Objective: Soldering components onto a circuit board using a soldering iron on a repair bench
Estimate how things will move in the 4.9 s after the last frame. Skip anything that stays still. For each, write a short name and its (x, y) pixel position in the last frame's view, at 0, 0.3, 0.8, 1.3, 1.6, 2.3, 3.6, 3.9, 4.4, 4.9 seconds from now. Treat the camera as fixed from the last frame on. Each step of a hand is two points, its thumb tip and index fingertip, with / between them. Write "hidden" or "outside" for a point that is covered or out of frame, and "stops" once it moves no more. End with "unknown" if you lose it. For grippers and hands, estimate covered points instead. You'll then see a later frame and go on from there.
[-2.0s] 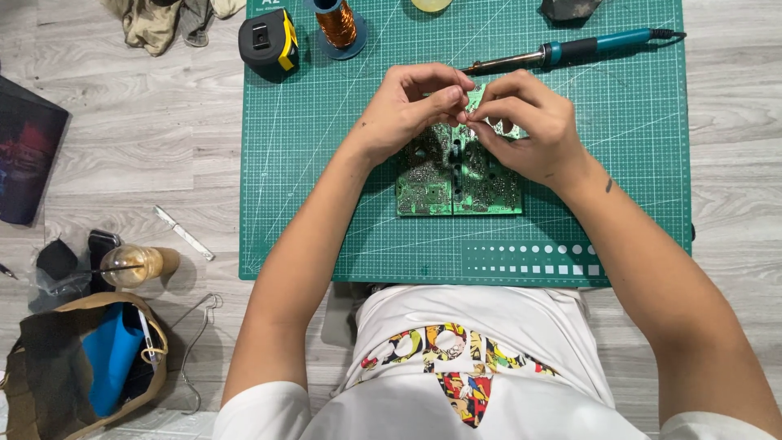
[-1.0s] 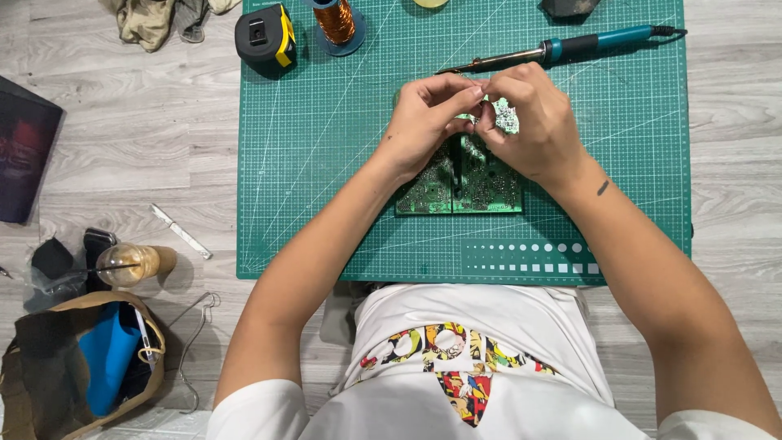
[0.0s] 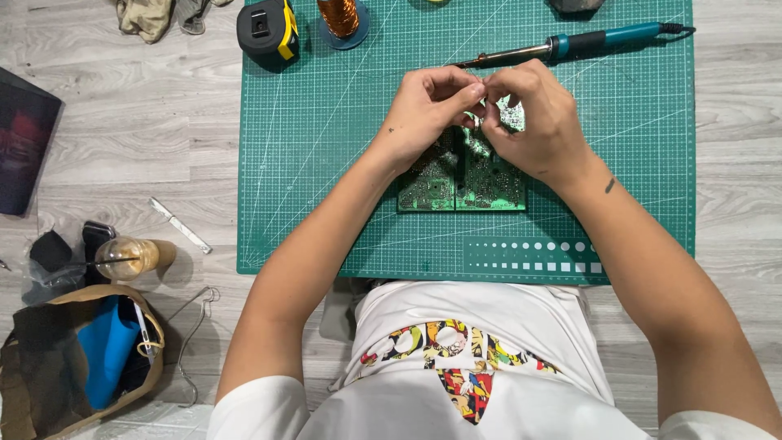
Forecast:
small component with thin wire leads: (484, 95) (481, 97) (475, 102) (469, 104) (470, 98) (464, 76) (485, 84) (488, 82) (489, 86) (492, 88)
left hand: (485, 90)/(489, 94) (482, 90)/(484, 97) (479, 95)/(478, 103) (475, 98)/(477, 106) (474, 89)/(475, 94) (462, 69)/(461, 74) (480, 79)/(486, 81) (484, 77)/(490, 84) (485, 82)/(490, 86) (488, 87)/(490, 95)
right hand: (492, 101)/(492, 85) (490, 106)/(488, 92) (488, 114)/(482, 98) (486, 120)/(473, 101) (480, 112)/(479, 95) (500, 86)/(499, 64) (485, 85)/(494, 84) (491, 78)/(501, 82) (493, 84)/(502, 83) (494, 86)/(505, 88)

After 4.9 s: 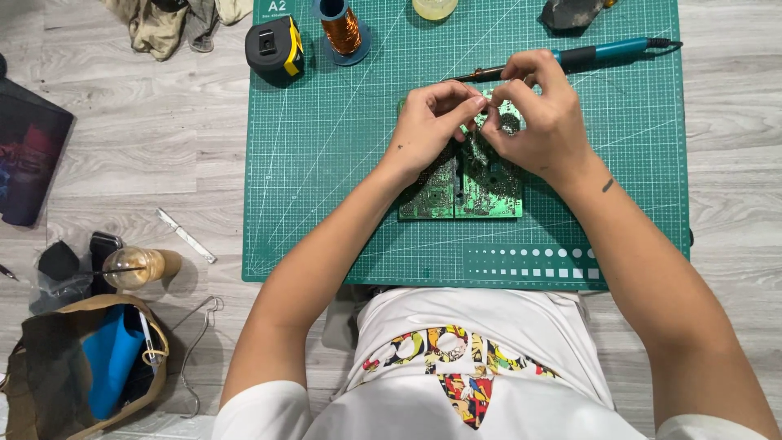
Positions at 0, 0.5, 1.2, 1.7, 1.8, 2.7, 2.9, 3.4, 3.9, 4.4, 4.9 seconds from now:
small component with thin wire leads: (487, 101) (489, 103) (486, 102) (488, 103) (488, 103) (468, 140) (449, 163) (400, 190) (373, 173) (365, 165) (370, 164)
left hand: (484, 100)/(485, 108) (483, 101)/(485, 104) (481, 98)/(484, 103) (484, 101)/(488, 105) (486, 100)/(490, 105) (472, 162)/(471, 169) (450, 186)/(448, 191) (401, 198)/(407, 204) (376, 182)/(384, 181) (363, 173)/(373, 166) (374, 172)/(354, 166)
right hand: (490, 100)/(500, 101) (497, 101)/(506, 100) (490, 101)/(499, 100) (490, 104)/(499, 102) (490, 104)/(500, 102) (472, 128)/(466, 130) (452, 158)/(449, 154) (410, 187)/(412, 186) (378, 169)/(377, 166) (371, 167)/(364, 158) (375, 158)/(372, 148)

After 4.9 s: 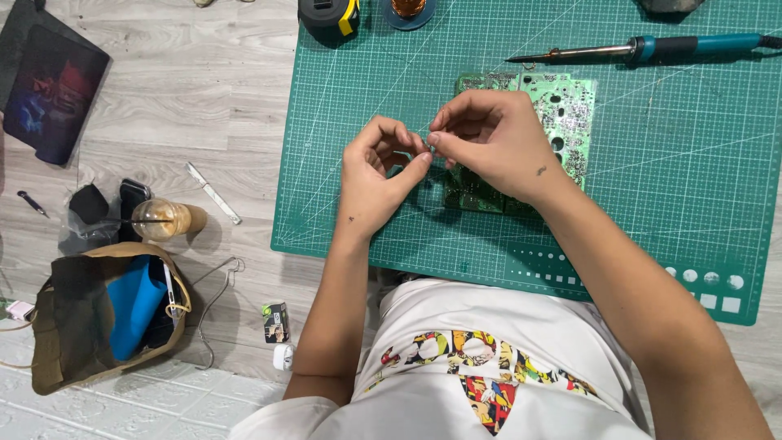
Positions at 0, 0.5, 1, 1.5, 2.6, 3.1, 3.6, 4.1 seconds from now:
small component with thin wire leads: (429, 145) (420, 146) (413, 140) stops
left hand: (431, 155)/(411, 146) (416, 151)/(395, 135) (413, 144)/(387, 134) (410, 147)/(387, 139) (407, 147)/(373, 134) (404, 147)/(372, 128) (403, 142)/(370, 125) (397, 141)/(366, 126)
right hand: (436, 140)/(434, 129) (427, 149)/(436, 138) (420, 139)/(438, 135) stops

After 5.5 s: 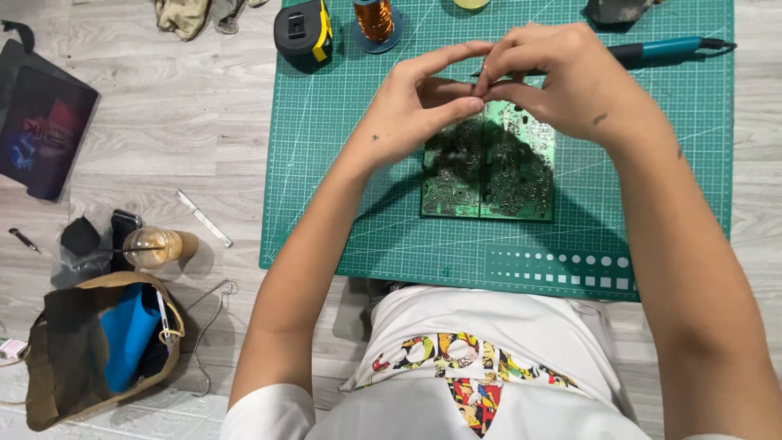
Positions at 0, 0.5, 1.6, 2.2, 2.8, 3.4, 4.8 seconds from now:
small component with thin wire leads: (481, 97) (515, 91) (500, 112) (500, 117) (505, 111) (501, 110) (501, 116)
left hand: (483, 106)/(492, 48) (506, 95)/(518, 52) (501, 102)/(506, 94) (503, 106)/(507, 95) (503, 112)/(503, 107) (498, 111)/(499, 106) (496, 122)/(498, 118)
right hand: (486, 93)/(481, 94) (524, 68)/(519, 59) (502, 126)/(505, 117) (499, 125)/(506, 127) (604, 62)/(602, 30) (595, 74)/(602, 42) (587, 71)/(587, 43)

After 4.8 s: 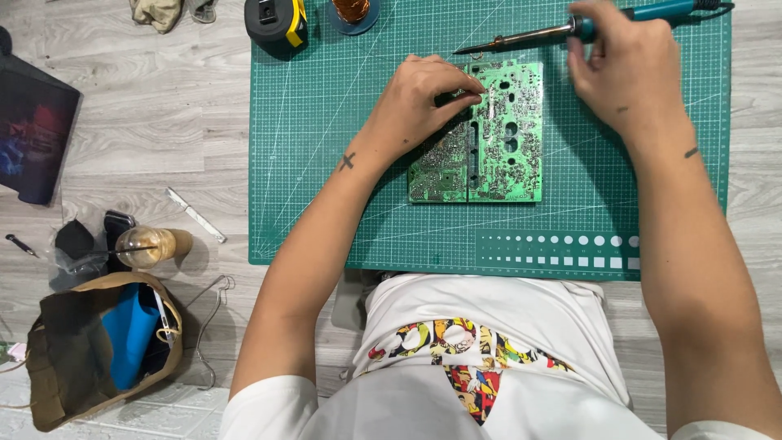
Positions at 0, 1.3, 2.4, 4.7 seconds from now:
small component with thin wire leads: (484, 94) (450, 10) (441, 18) hidden
left hand: (479, 101)/(481, 96) (449, 11)/(447, 5) (437, 10)/(438, 8) unknown
right hand: (575, 41)/(573, 9) (464, 56)/(468, 9) (455, 55)/(446, 21) (467, 56)/(451, 18)

